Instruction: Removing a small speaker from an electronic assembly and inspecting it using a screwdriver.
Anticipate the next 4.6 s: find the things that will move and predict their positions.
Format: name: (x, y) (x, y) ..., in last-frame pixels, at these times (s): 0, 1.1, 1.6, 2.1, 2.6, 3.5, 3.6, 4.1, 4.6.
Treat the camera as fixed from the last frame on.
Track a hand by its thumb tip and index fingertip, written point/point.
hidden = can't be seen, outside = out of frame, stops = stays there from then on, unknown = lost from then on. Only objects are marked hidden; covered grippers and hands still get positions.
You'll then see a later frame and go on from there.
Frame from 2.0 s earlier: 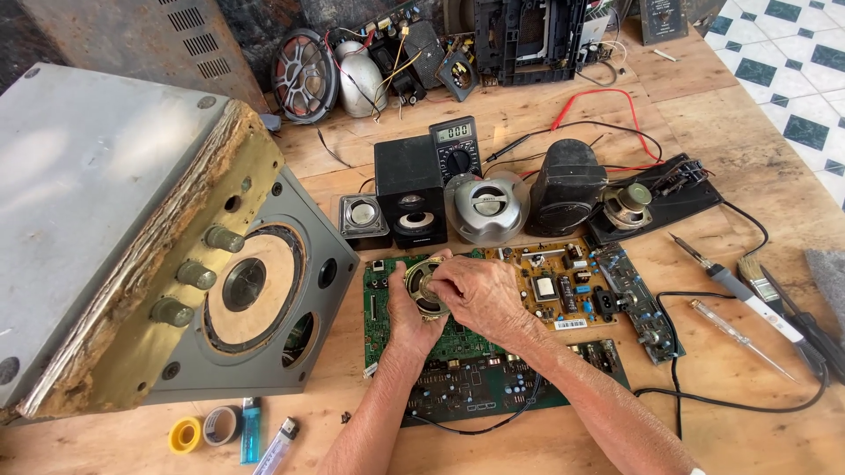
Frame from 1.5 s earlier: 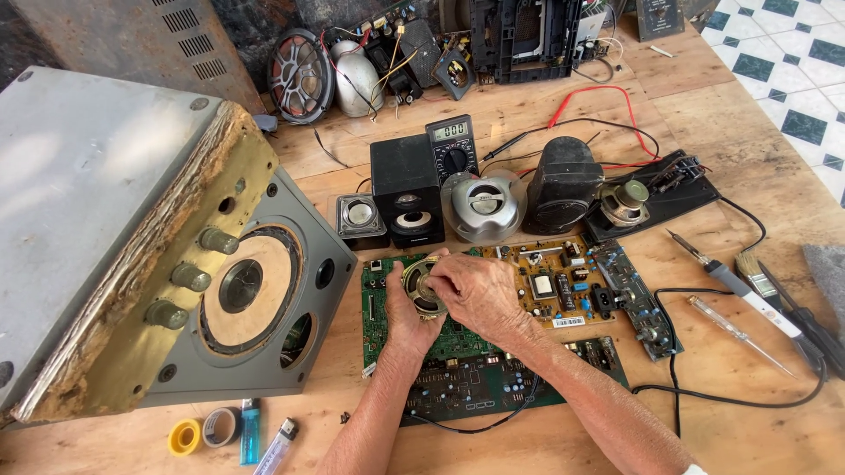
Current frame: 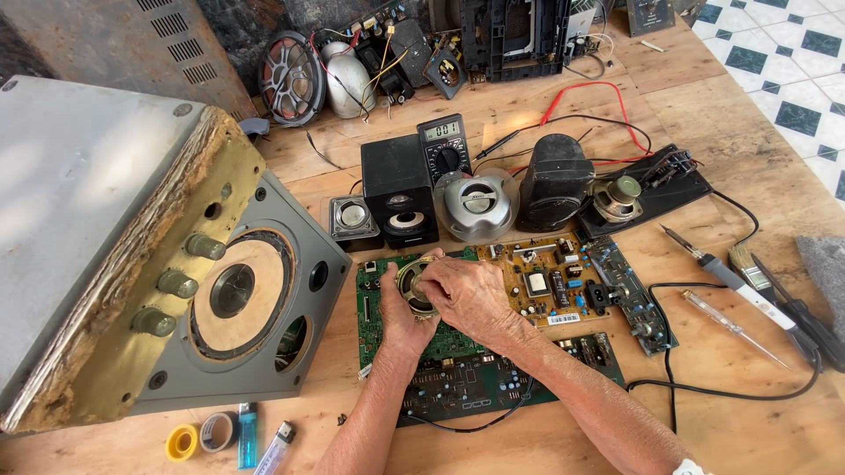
small round speaker with brass-coloured frame: (420, 286) (428, 291) (425, 290) (424, 290) (412, 294) (406, 297) (404, 295) (407, 294) (396, 351)
small flat grey metal blade: hidden hidden hidden hidden hidden hidden hidden (435, 300) (447, 375)
left hand: (391, 255)/(428, 254) (398, 259)/(438, 255) (393, 255)/(439, 247) (388, 255)/(432, 247) (364, 271)/(425, 245) (362, 276)/(417, 252) (361, 272)/(417, 252) (359, 265)/(419, 245) (355, 315)/(411, 302)
right hand: (427, 278)/(432, 285) (451, 266)/(450, 273) (451, 267)/(456, 278) (453, 265)/(453, 274) (422, 302)/(415, 305) (416, 305)/(426, 300) (418, 307)/(427, 298) (445, 298)/(450, 299) (452, 357)/(454, 362)

